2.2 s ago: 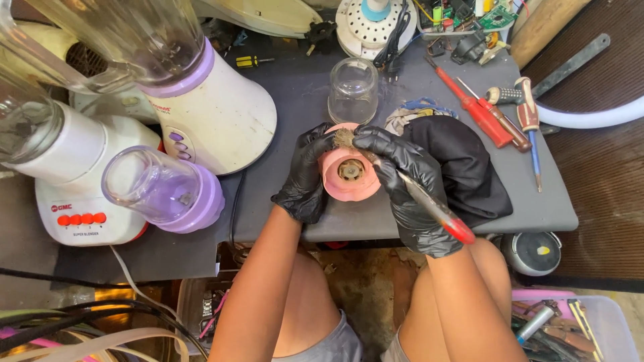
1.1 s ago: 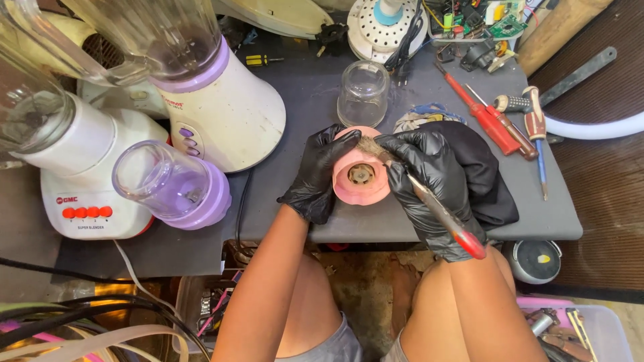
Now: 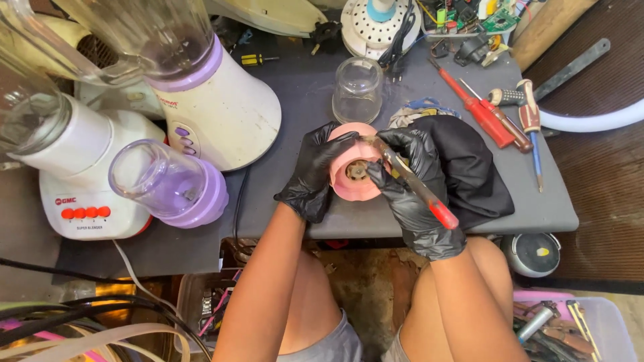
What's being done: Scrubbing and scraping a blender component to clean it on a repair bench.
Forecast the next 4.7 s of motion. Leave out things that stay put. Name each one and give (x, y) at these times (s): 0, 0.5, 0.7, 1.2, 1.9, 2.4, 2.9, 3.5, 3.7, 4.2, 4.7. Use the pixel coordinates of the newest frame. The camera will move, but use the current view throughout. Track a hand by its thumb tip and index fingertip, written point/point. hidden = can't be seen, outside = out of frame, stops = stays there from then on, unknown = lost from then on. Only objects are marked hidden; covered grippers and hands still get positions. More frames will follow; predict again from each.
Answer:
pink plastic blender blade base: (355, 162) (360, 164) (360, 165) (361, 162) (368, 168) (363, 163) (347, 156) (356, 157) (356, 152) (342, 153) (338, 159)
paintbrush with red-tipped handle: (404, 175) (416, 177) (414, 179) (412, 179) (421, 158) (432, 167) (477, 179) (448, 172) (433, 169) (431, 171) (439, 173)
left hand: (356, 138)/(359, 137) (357, 139)/(361, 139) (357, 140)/(361, 140) (360, 139)/(365, 138) (369, 144)/(371, 145) (356, 136)/(359, 144) (330, 124)/(336, 128) (326, 124)/(338, 126) (328, 121)/(338, 126) (317, 129)/(320, 129) (316, 132)/(317, 132)
right hand: (419, 174)/(416, 187) (421, 174)/(418, 187) (421, 175)/(418, 188) (419, 176)/(416, 190) (401, 122)/(397, 144) (419, 157)/(423, 171) (504, 153)/(498, 182) (455, 135)/(440, 144) (442, 137)/(425, 140) (404, 149)/(423, 143) (404, 178)/(420, 172)

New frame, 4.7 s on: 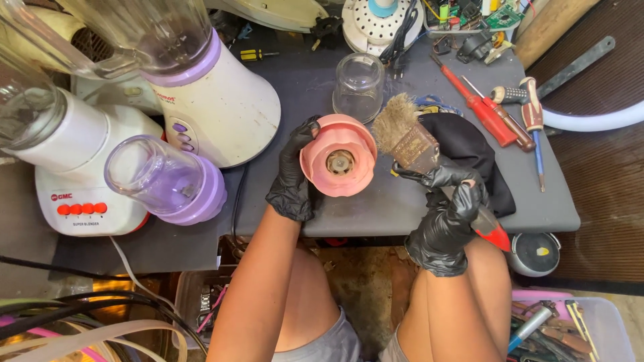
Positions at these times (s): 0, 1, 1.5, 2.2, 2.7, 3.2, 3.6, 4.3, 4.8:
pink plastic blender blade base: (339, 155) (346, 180) (349, 180) (375, 160) (345, 158) (352, 170) stops
paintbrush with red-tipped handle: (441, 170) (404, 153) (402, 156) (428, 162) (429, 166) (408, 188) (416, 177) (417, 195) (404, 196)
left hand: (317, 127)/(318, 128) (332, 133)/(342, 139) (340, 124)/(358, 137) (344, 142)/(357, 133) (321, 133)/(325, 134) (345, 131)/(356, 130) (347, 124)/(362, 136) (352, 136)/(363, 134) (349, 132)/(359, 130)
right hand: (405, 175)/(421, 169) (373, 167)/(395, 156) (401, 171)/(415, 162) (408, 173)/(416, 166) (414, 178)/(419, 184) (441, 168)/(448, 168) (441, 154)/(448, 148) (393, 168)/(400, 152) (372, 167)/(376, 143)

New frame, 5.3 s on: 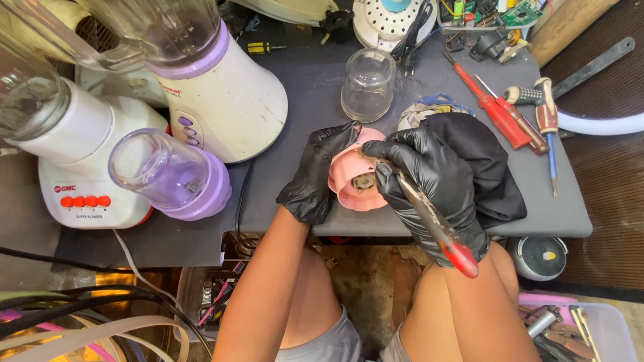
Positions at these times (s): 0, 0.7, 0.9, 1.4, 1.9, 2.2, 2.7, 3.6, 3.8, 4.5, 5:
pink plastic blender blade base: (360, 171) (370, 167) (370, 166) (372, 164) (370, 167) (369, 169) (370, 162) (368, 169) stops
paintbrush with red-tipped handle: (413, 197) (434, 174) (432, 167) (437, 137) (439, 150) (433, 153) (444, 167) (443, 167) (440, 164) (445, 166) (445, 175)
left hand: (360, 135)/(371, 138) (370, 127)/(380, 135) (371, 127)/(381, 137) (372, 116)/(385, 132) (372, 120)/(380, 136) (369, 124)/(373, 135) (366, 124)/(373, 133) (359, 134)/(369, 138) (356, 132)/(367, 136) (357, 133)/(368, 130) (357, 136)/(366, 129)
right hand: (383, 171)/(379, 150) (395, 149)/(401, 148) (404, 139)/(410, 144) (404, 121)/(408, 131) (407, 137)/(412, 153) (404, 141)/(411, 153) (406, 147)/(415, 155) (400, 156)/(417, 166) (403, 153)/(420, 164) (414, 158)/(419, 161) (420, 166)/(417, 168)

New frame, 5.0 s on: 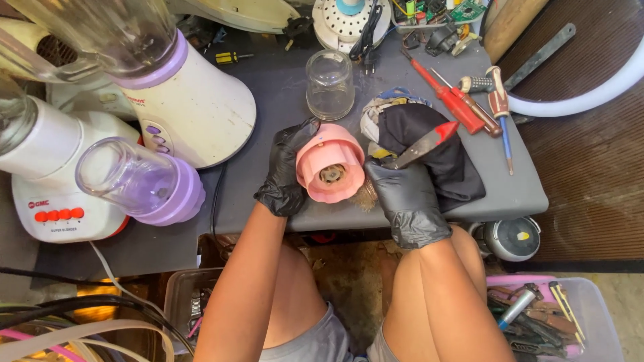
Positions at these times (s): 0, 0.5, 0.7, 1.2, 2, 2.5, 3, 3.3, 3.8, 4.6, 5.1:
pink plastic blender blade base: (330, 163) (307, 148) (313, 151) (322, 154) (323, 159) (319, 164) (323, 161) (322, 161) (326, 161) (323, 161) (325, 156)
paintbrush with red-tipped handle: (402, 161) (438, 178) (415, 178) (398, 179) (368, 178) (347, 178) (358, 183) (330, 178) (351, 133) (384, 132) (393, 142)
left hand: (320, 131)/(329, 124) (277, 111)/(293, 124) (285, 113)/(297, 126) (303, 123)/(309, 115) (310, 127)/(320, 119) (308, 128)/(320, 130) (314, 129)/(322, 124) (315, 135)/(319, 130) (313, 130)/(319, 122) (310, 127)/(320, 122) (303, 123)/(310, 121)
right hand: (379, 154)/(378, 156) (415, 143)/(411, 143) (387, 139)/(389, 136) (346, 157)/(354, 142) (338, 168)/(333, 128) (344, 171)/(339, 145) (345, 177)/(338, 147) (341, 170)/(331, 142) (353, 136)/(361, 129) (356, 142)/(375, 133) (356, 147)/(369, 143)

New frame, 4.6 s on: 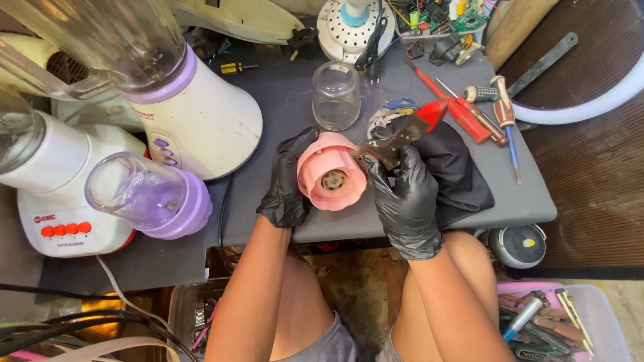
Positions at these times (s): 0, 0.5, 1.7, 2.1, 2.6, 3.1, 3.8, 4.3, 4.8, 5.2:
pink plastic blender blade base: (331, 171) (332, 165) (312, 153) (324, 157) (330, 146) (317, 145) (320, 143) (321, 138) (323, 139) (321, 145)
paintbrush with red-tipped handle: (394, 143) (402, 152) (406, 158) (441, 154) (447, 162) (429, 157) (410, 154) (401, 156) (403, 159) (388, 166)
left hand: (318, 137)/(328, 131) (310, 132)/(317, 130) (279, 124)/(289, 135) (287, 125)/(299, 136) (340, 148)/(323, 167) (283, 120)/(293, 116) (313, 122)/(309, 137) (333, 142)/(322, 136) (338, 153)/(321, 139) (328, 139)/(323, 134)
right hand: (366, 153)/(386, 144) (365, 157)/(378, 153) (362, 165)/(375, 152) (394, 144)/(417, 129) (397, 149)/(425, 134) (379, 152)/(398, 137) (352, 153)/(377, 139) (333, 151)/(368, 138) (332, 164)/(354, 155) (325, 160)/(342, 145)

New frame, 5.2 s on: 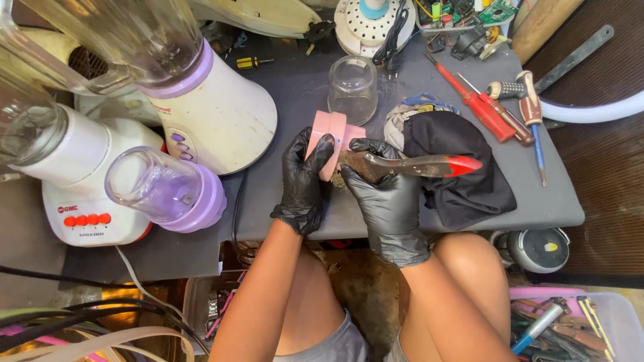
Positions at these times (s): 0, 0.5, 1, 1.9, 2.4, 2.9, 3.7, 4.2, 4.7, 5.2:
pink plastic blender blade base: (334, 144) (326, 141) (332, 138) (335, 141) (335, 145) (321, 143) (331, 141) (333, 141) (333, 141) (325, 139)
paintbrush with red-tipped handle: (402, 166) (413, 176) (401, 156) (375, 176) (370, 193) (369, 195) (389, 181) (405, 187) (386, 181) (388, 162)
left hand: (341, 137)/(336, 132) (315, 122)/(318, 120) (329, 122)/(329, 116) (313, 116)/(326, 125) (309, 129)/(329, 139) (286, 125)/(298, 119) (338, 142)/(324, 122) (346, 150)/(331, 129) (339, 145)/(331, 127) (336, 137)/(322, 121)
right hand: (338, 158)/(355, 143) (352, 157)/(373, 149) (337, 152)/(350, 147) (333, 169)/(357, 165) (331, 180)/(352, 178) (366, 188)/(369, 178) (346, 184)/(356, 175) (352, 182)/(366, 174) (338, 167)/(354, 162) (347, 153)/(361, 150)

